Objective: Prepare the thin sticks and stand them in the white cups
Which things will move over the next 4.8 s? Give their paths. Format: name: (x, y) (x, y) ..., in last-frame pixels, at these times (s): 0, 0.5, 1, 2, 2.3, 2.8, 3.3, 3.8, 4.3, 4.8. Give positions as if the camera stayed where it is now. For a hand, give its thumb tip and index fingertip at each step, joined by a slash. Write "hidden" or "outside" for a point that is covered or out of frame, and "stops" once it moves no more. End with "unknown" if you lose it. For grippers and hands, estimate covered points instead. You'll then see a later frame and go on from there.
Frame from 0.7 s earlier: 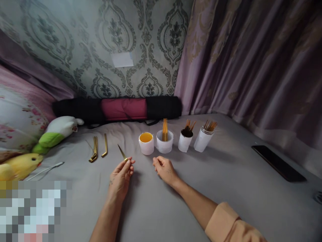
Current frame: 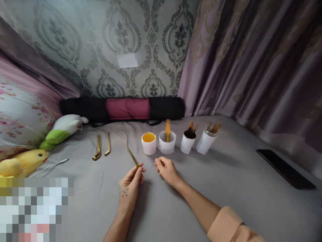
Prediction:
thin golden stick with bent tip: (132, 156) (141, 152) (152, 153) (159, 157) (159, 157) (160, 157) (160, 157) (160, 157) (161, 160) (163, 160)
left hand: (141, 171)/(142, 164) (147, 175)/(149, 167) (150, 178)/(155, 169) (151, 178)/(156, 174) (152, 178)/(156, 175) (156, 177)/(158, 175) (152, 175)/(156, 174) (153, 177)/(156, 175) stops
right hand: (156, 159)/(155, 166) (156, 161)/(153, 165) (157, 159)/(154, 163) (156, 159)/(155, 163) (157, 159)/(155, 162) (159, 158)/(156, 161) (160, 158)/(157, 162) (160, 157)/(157, 159) (166, 147)/(163, 150) (175, 141)/(171, 142)

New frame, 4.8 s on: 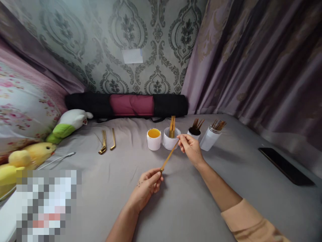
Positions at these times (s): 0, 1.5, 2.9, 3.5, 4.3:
thin golden stick with bent tip: (170, 155) (188, 117) (175, 127) stops
left hand: (162, 172)/(163, 170) (152, 166)/(156, 165) stops
right hand: (182, 136)/(177, 138) (205, 98)/(201, 102) (178, 117)/(176, 121) stops

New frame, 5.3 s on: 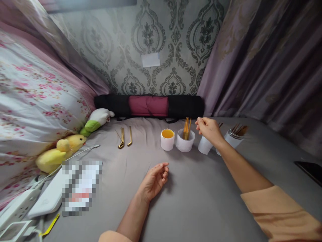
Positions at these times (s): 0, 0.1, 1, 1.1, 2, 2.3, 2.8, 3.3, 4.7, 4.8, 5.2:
left hand: (163, 165)/(167, 164) (163, 165)/(167, 164) (163, 165)/(167, 165) (163, 165)/(167, 165) (158, 161)/(160, 160) (156, 158)/(157, 158) (148, 149)/(147, 150) (140, 146)/(140, 147) unknown
right hand: (199, 119)/(196, 125) (199, 119)/(196, 125) (198, 132)/(194, 140) (192, 137)/(190, 145) (174, 155)/(175, 163) stops

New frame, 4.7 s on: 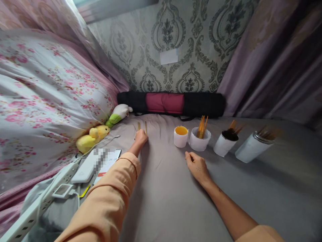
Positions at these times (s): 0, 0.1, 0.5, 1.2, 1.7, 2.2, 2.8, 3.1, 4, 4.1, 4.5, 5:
thin golden stick with bent tip: hidden hidden hidden hidden hidden hidden hidden (147, 127) (152, 131) (152, 132) (154, 136) (157, 138)

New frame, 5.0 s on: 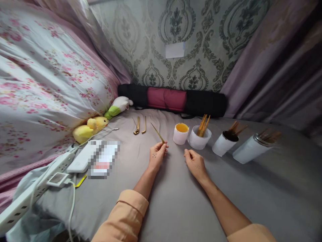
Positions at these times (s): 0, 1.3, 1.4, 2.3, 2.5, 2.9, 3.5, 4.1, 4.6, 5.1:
thin golden stick with bent tip: (158, 133) (174, 130) (177, 130) (193, 145) (193, 146) (193, 147) (193, 148) (197, 147) (193, 151) (195, 149)
left hand: (167, 144)/(168, 142) (171, 152)/(175, 147) (171, 153)/(175, 148) (175, 157)/(180, 153) (175, 157)/(180, 153) (175, 157)/(179, 154) (174, 156)/(177, 152) (178, 155)/(179, 153) (180, 157)/(183, 160) (181, 160)/(184, 161)
right hand: (186, 151)/(185, 158) (187, 151)/(184, 154) (187, 152)/(184, 153) (190, 151)/(187, 147) (191, 151)/(187, 147) (190, 150)/(187, 148) (191, 149)/(188, 148) (194, 149)/(190, 148) (194, 150)/(190, 150) (193, 150)/(189, 151)

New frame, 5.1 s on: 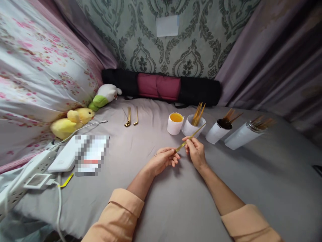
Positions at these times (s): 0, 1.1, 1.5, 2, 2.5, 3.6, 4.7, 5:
thin golden stick with bent tip: (190, 139) (188, 140) (189, 139) (189, 139) (189, 139) (198, 133) (218, 113) (212, 114)
right hand: (188, 140)/(184, 141) (201, 129)/(195, 131) (207, 125)/(200, 127) (208, 123)/(201, 126) (206, 123)/(201, 126) (220, 116)/(216, 119) (245, 95)/(238, 100) (230, 96)/(225, 101)

